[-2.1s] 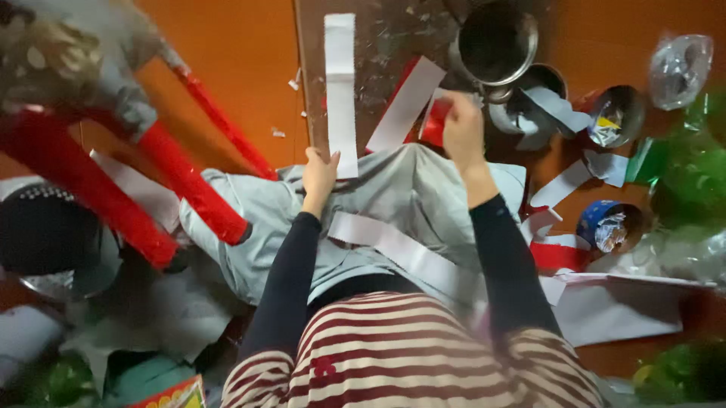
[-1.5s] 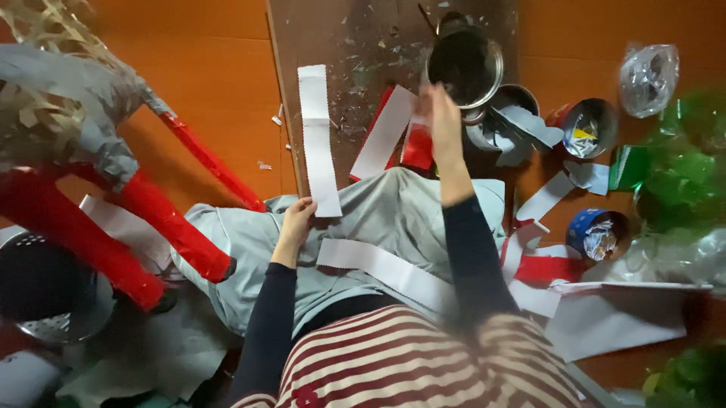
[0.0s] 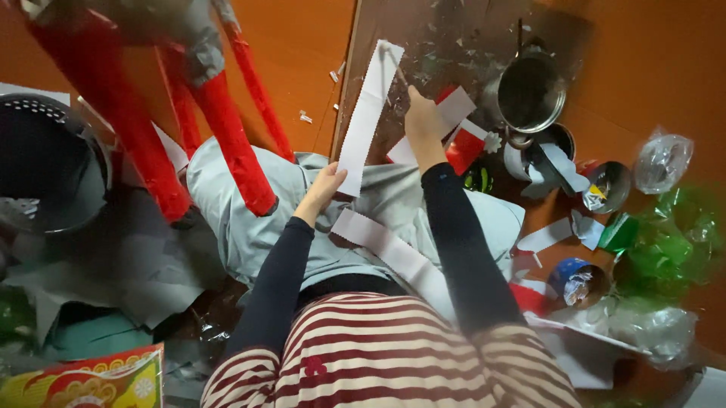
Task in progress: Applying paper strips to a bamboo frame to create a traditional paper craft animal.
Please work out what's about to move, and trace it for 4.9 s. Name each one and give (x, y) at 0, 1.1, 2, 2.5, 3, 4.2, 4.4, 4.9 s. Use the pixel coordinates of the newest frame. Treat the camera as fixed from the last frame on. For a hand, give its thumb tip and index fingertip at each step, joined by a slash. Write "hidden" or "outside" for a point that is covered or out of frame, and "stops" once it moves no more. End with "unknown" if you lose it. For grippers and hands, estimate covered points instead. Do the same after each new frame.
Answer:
bamboo animal frame with red legs: (147, 51) (147, 51) (147, 51) (147, 51) (147, 51) (183, 8) (183, 3) (175, 21)
long red paper strip with white back: (369, 117) (362, 117) (338, 124) stops
red paper strip with serrated edge: hidden (235, 120) (260, 99) (317, 68) hidden (289, 26) (287, 11) (308, 43)
thin glue stick: (398, 71) (410, 144) (305, 168) (346, 136) (497, 110) hidden hidden hidden
left hand: (348, 171)/(355, 165) (345, 171)/(353, 169) (256, 152)/(257, 126) (304, 95)/(304, 57) (299, 96)/(293, 48) (200, 99)/(234, 72) (209, 103)/(261, 82) (215, 97)/(269, 104)
right hand: (416, 102)/(410, 84) (423, 170)/(421, 153) (315, 179)/(311, 176) (353, 160)/(351, 155) (447, 134)/(431, 134) (258, 63)/(267, 49) (250, 61)/(245, 44) (306, 58)/(309, 54)

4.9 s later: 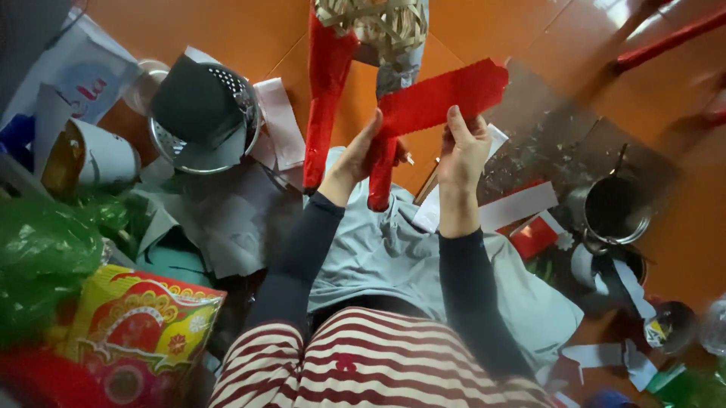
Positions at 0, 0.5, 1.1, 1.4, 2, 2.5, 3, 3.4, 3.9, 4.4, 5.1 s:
bamboo animal frame with red legs: (363, 51) (368, 46) (371, 40) (368, 43) (370, 35) (367, 36) (359, 41) (364, 40) (375, 54) (372, 64) (372, 64)
long red paper strip with white back: (490, 142) (490, 142) (490, 142) (490, 142) (490, 142) (490, 142) (490, 142) (490, 142) (490, 142) (479, 164) (471, 171)
red paper strip with serrated edge: (442, 99) (391, 114) (375, 90) (385, 78) (376, 73) hidden hidden hidden hidden hidden hidden
left hand: (372, 112)/(404, 132) (404, 132)/(382, 106) (399, 133)/(354, 90) (399, 102)/(371, 59) (391, 67)/(376, 40) (389, 69)/(389, 60) (392, 80)/(394, 68) (390, 79)/(390, 69) (397, 71)/(393, 54) (437, 202)/(439, 191) (436, 218)/(431, 201)
right hand: (455, 110)/(460, 107) (444, 138)/(446, 129) (397, 84)/(382, 77) (398, 85)/(379, 74) (404, 82)/(378, 73) (405, 85)/(392, 72) (399, 89)/(400, 76) (399, 88)/(410, 73) (427, 107)/(384, 104) (469, 222)/(462, 228) (442, 238)/(434, 239)

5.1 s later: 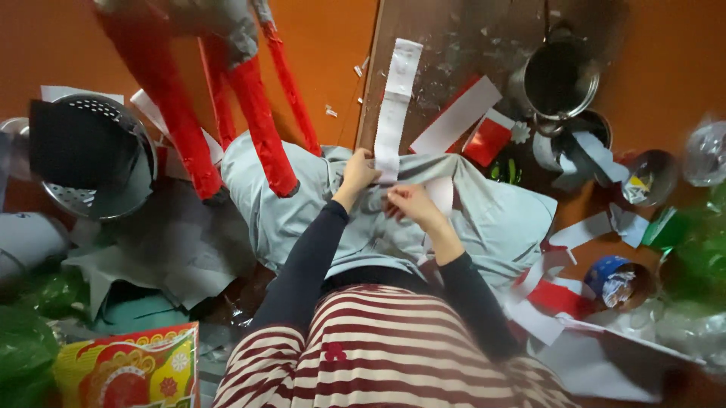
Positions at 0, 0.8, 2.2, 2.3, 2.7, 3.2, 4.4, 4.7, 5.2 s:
bamboo animal frame with red legs: (187, 51) (187, 51) outside outside outside outside outside outside outside
long red paper strip with white back: (395, 110) (347, 122) (246, 25) (243, 25) (229, 17) (238, 28) outside outside (284, 14)
left hand: (383, 170)/(372, 154) (302, 125)/(342, 98) (243, 58)/(250, 19) (251, 55)/(251, 20) (236, 51)/(257, 34) (229, 51)/(235, 26) (292, 52)/outside (298, 51)/outside (309, 74)/outside
right hand: (390, 191)/(384, 195) (358, 134)/(361, 138) (231, 29)/(240, 26) (227, 30)/(236, 26) (255, 73)/(224, 47) (248, 75)/(258, 50) outside outside outside

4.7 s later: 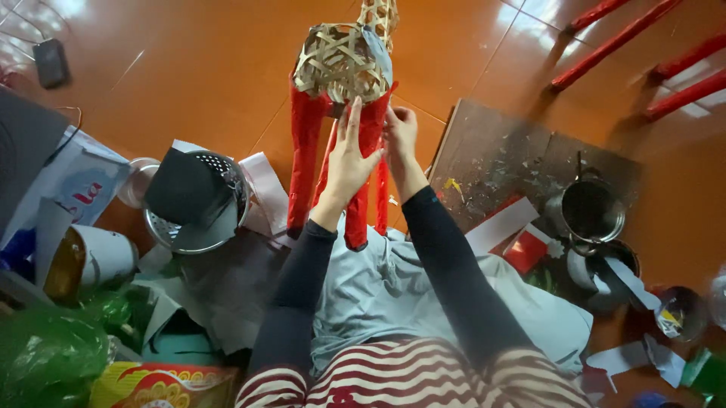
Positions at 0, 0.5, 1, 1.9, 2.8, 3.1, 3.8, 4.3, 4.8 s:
bamboo animal frame with red legs: (343, 96) (341, 109) (354, 107) (333, 143) (323, 144) (327, 134) (346, 109) (354, 114) (349, 116)
wide red paper strip with white back: (501, 226) (501, 226) (501, 226) (501, 226) (501, 226) (501, 226) (508, 226) (529, 230) (496, 227)
left hand: (385, 151)/(354, 97) (388, 167)/(350, 111) (402, 222)/(370, 186) (400, 254)/(410, 254) (356, 247)/(356, 231) (353, 249)/(356, 233) (349, 247)/(388, 234) (308, 234)/(349, 226) (414, 235)/(426, 244)
right hand: (389, 104)/(390, 108) (394, 87)/(390, 97) (362, 108)/(373, 54) (417, 247)/(416, 235) (360, 172)/(359, 158) (360, 170)/(360, 160) (457, 246)/(464, 233) (461, 242)/(470, 233) (438, 242)/(439, 242)

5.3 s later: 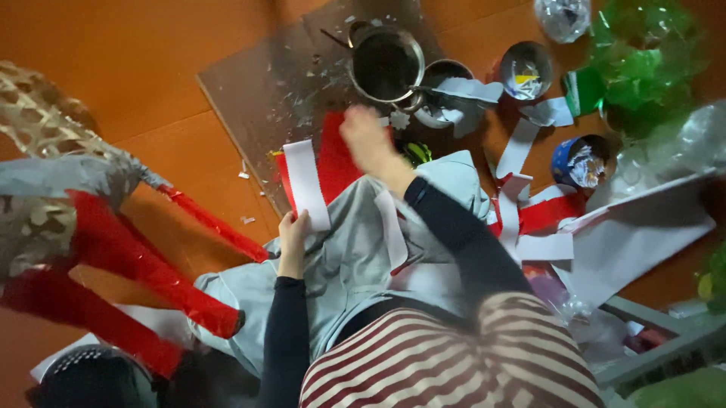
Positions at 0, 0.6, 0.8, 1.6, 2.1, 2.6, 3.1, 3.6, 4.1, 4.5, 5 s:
thin glue stick: (437, 93) (395, 100) (379, 103) (279, 173) (301, 245) (315, 222) (275, 189) (306, 152) (355, 96) stops
wide red paper strip with white back: (305, 185) (303, 181) (303, 182) (292, 195) (288, 186) (281, 200) (291, 204) (292, 208) (288, 216) (277, 224) (183, 298)
small stack of red and white paper strips: (285, 181) (318, 230) (315, 176) (287, 175) stops
left hand: (305, 209)/(306, 211) (298, 213)/(296, 214) (297, 214)/(295, 214) (303, 221)/(307, 212) (298, 209)/(307, 201) (297, 221)/(308, 210) (301, 228)/(312, 217) (298, 231)/(314, 220) (277, 220)/(289, 205) (280, 229)/(250, 213) (157, 317)/(147, 318)
right hand: (350, 137)/(345, 128) (411, 120)/(406, 110) (386, 120)/(380, 118) (323, 183)/(311, 171) (355, 246)/(343, 237) (366, 233)/(359, 224) (320, 198)/(308, 181) (336, 156)/(334, 144) (333, 185)/(318, 177) (311, 212)/(302, 209) (257, 235)/(252, 228)

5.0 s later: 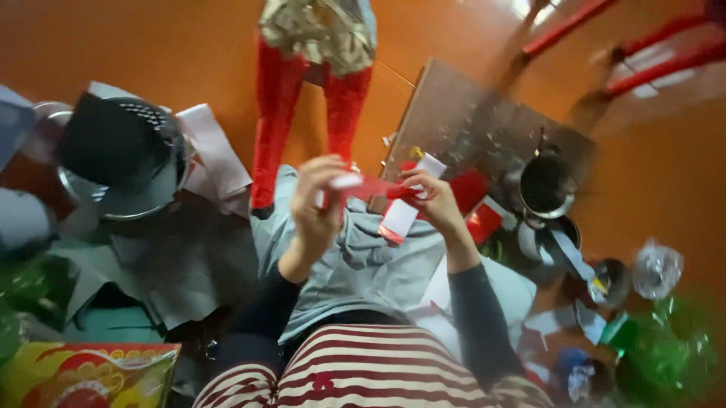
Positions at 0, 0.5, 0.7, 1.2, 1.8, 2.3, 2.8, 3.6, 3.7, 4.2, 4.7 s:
bamboo animal frame with red legs: (318, 62) (318, 62) (318, 62) (321, 66) (316, 62) (324, 49) (325, 55) (319, 68) stops
thin glue stick: (591, 194) (591, 194) (591, 194) (591, 194) (591, 194) (591, 194) (591, 194) (591, 194) (597, 192) (623, 184) (646, 176)
wide red paper strip with white back: (369, 187) (326, 78) (327, 79) (322, 79) (317, 75) (323, 65) (324, 70) (316, 67) stops
small stack of red and white paper strips: (406, 206) (406, 206) (406, 206) (406, 206) (406, 206) (406, 206) (406, 206) (406, 206) (406, 206) (424, 192) (420, 188)
left hand: (348, 181)/(345, 175) (244, 58)/(256, 74) (250, 65)/(261, 70) (252, 62)/(259, 67) (249, 51)/(285, 55) (251, 47)/(278, 36) (254, 83)/(266, 50) (232, 87)/(231, 62) (202, 88)/(219, 72) (405, 215)/(397, 204) (398, 212)/(395, 197)
right hand: (401, 195)/(403, 187) (401, 81)/(394, 87) (395, 80)/(388, 80) (384, 78)/(376, 84) (375, 77)/(334, 83) (388, 81)/(347, 82) (384, 80)/(379, 50) (379, 126)/(376, 108) (379, 155)/(375, 144) (434, 224)/(430, 218) (573, 188)/(575, 166)

